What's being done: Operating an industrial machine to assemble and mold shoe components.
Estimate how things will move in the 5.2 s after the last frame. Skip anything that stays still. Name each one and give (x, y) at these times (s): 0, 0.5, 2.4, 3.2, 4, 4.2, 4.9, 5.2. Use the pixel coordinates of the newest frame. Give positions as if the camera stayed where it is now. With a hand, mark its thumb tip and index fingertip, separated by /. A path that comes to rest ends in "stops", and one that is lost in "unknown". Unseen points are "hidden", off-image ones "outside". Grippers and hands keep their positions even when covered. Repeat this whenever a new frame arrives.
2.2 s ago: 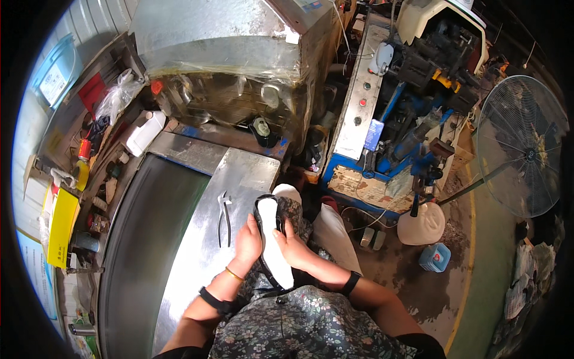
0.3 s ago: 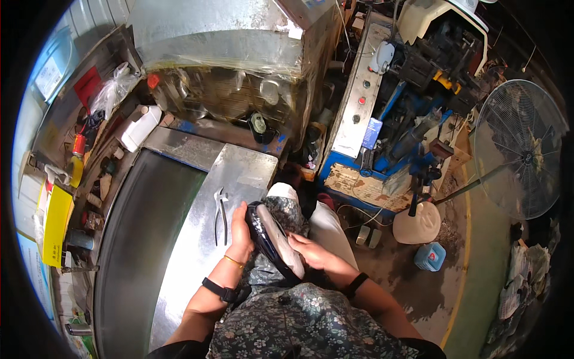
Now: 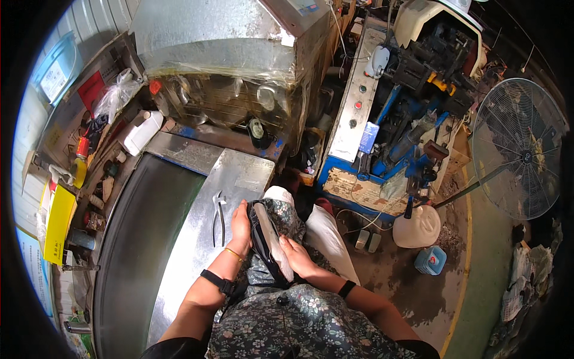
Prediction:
black glossy shoe on a green last with white insole: (270, 244) (355, 176) (441, 91) (442, 89) (442, 86) (443, 84) (442, 92) (443, 99)
left hand: (245, 201)/(254, 207) (269, 313)/(294, 280) (380, 347)/(421, 322) outside/(395, 354) (330, 357)/(377, 351) (332, 355)/(389, 339) (327, 332)/(384, 287) (326, 281)/(350, 247)
right hand: (281, 240)/(282, 233) (362, 215)/(374, 187) (431, 102)/(440, 88) (436, 99)/(444, 85) (435, 93)/(443, 80) (436, 92)/(444, 79) (436, 104)/(446, 90) (435, 117)/(446, 99)

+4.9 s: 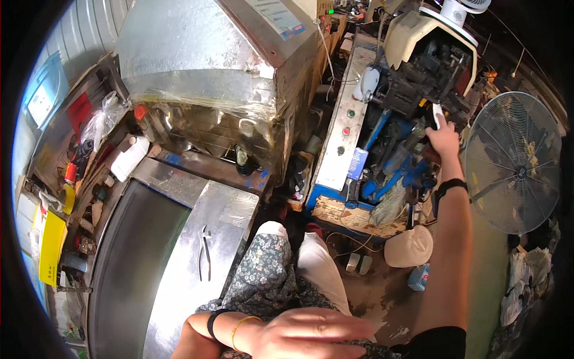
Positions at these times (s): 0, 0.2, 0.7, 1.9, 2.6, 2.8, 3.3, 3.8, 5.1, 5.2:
black glossy shoe on a green last with white insole: (437, 118) (438, 125) (334, 228) (264, 283) (267, 287) (269, 286) (266, 289) (262, 291) (221, 154) (224, 153)
left hand: outside/(355, 351) (303, 338)/(329, 305) (295, 255)/(277, 220) (265, 258)/(261, 245) (266, 253)/(263, 240) (266, 257)/(263, 243) (260, 258)/(257, 244) (250, 265)/(248, 248) (226, 172)/(219, 163) (228, 172)/(222, 162)
right hand: (430, 131)/(440, 115) (428, 146)/(440, 125) (331, 268)/(353, 237) (271, 266)/(274, 265) (275, 278)/(282, 262) (278, 284)/(279, 267) (268, 274)/(271, 260) (275, 293)/(273, 272) (285, 272)/(284, 269) (286, 272)/(286, 269)

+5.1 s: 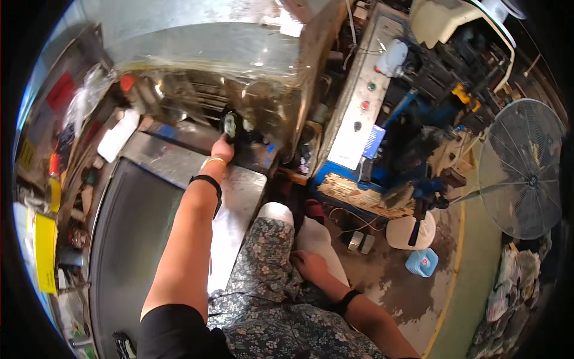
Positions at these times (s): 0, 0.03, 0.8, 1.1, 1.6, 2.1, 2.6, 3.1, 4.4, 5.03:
black glossy shoe on a green last with white insole: (230, 125) (233, 123) (243, 123) stops
black glossy shoe on a green last with white insole: (124, 346) (124, 346) (124, 346) (124, 346) (124, 346) (122, 329) (142, 270) (148, 252) (283, 281) (275, 277)
left hand: (234, 144)/(227, 133) (237, 144)/(230, 133) (145, 319)/(133, 316) (128, 300)/(122, 302) (140, 259)/(123, 253) (131, 328)/(114, 324) (135, 253)/(129, 253) (153, 272)/(140, 264) (281, 254)/(277, 235) (274, 245)/(271, 231)
right hand: (296, 259)/(295, 254) (297, 259)/(297, 255) (297, 254)/(297, 251) (301, 253)/(300, 249) (316, 251)/(316, 247) (304, 253)/(306, 248) (297, 253)/(298, 249) (305, 251)/(304, 246) (293, 265)/(290, 258) (277, 257)/(285, 244)

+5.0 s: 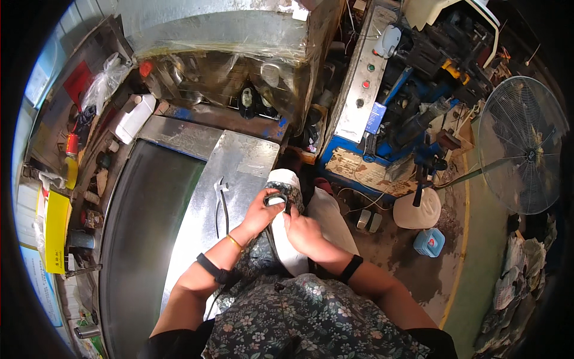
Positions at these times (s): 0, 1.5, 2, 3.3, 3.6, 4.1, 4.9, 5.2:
black glossy shoe on a green last with white insole: (286, 233) (271, 239) (254, 242) (461, 99) (463, 104) (454, 86) (465, 88) (465, 88)
black glossy shoe on a green last with white insole: (161, 343) (161, 343) (161, 343) (161, 343) (161, 343) (161, 343) (172, 329) (198, 253)
left hand: (283, 206)/(279, 194) (265, 176)/(282, 185) (245, 193)/(255, 196) (290, 246)/(291, 237) (293, 246)/(294, 237) (265, 246)/(264, 236) (161, 309)/(153, 300) (210, 283)/(220, 273)
right hand: (286, 219)/(293, 207) (292, 180)/(284, 191) (268, 200)/(270, 191) (443, 114)/(452, 98) (441, 119)/(453, 102) (443, 94)/(449, 82) (319, 188)/(316, 182) (247, 184)/(249, 170)

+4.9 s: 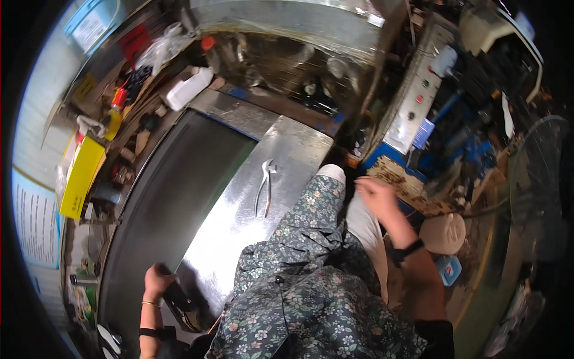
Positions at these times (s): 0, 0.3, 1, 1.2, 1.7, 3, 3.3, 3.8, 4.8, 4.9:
black glossy shoe on a green last with white insole: (506, 117) (506, 117) (506, 117) (506, 117) (506, 117) (506, 117) (506, 117) (506, 117) (468, 140) (457, 142)
black glossy shoe on a green last with white insole: (179, 301) (266, 227) (385, 240) (365, 230) (339, 232) (312, 228) (317, 230) (311, 231) (242, 209) (242, 209)
left hand: (171, 279)/(166, 268) (244, 259)/(260, 250) (347, 189)/(352, 189) (347, 208)/(345, 190) (328, 209)/(324, 192) (303, 213)/(294, 198) (306, 168)/(326, 180) (318, 212)/(309, 199) (309, 234)/(311, 227) (316, 226)/(318, 222)
right hand: (363, 187)/(361, 181) (300, 169)/(301, 157) (347, 207)/(349, 194) (341, 225)/(344, 211) (340, 212)/(324, 219) (317, 220)/(331, 200) (342, 188)/(333, 189) (331, 173)/(312, 183) (463, 168)/(481, 152) (447, 174)/(467, 156)

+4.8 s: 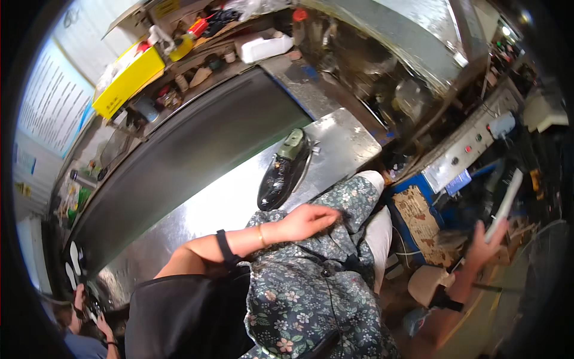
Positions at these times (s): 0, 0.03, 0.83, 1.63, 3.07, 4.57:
black glossy shoe on a green last with white insole: (500, 202) (491, 198) (352, 210) (382, 171) (530, 205) (539, 191)
black glossy shoe on a green last with white insole: (283, 171) (283, 171) (289, 161) (353, 97) stops
left hand: (333, 220)/(336, 216) (342, 215)/(345, 213) (307, 180)/(301, 158) (350, 202)/(345, 167) (327, 232)/(330, 223) (257, 189)/(252, 174)
right hand: (485, 227)/(506, 219) (471, 226)/(494, 216) (387, 232)/(377, 222) (377, 207)/(382, 178) (510, 212)/(523, 205) (527, 196)/(538, 189)

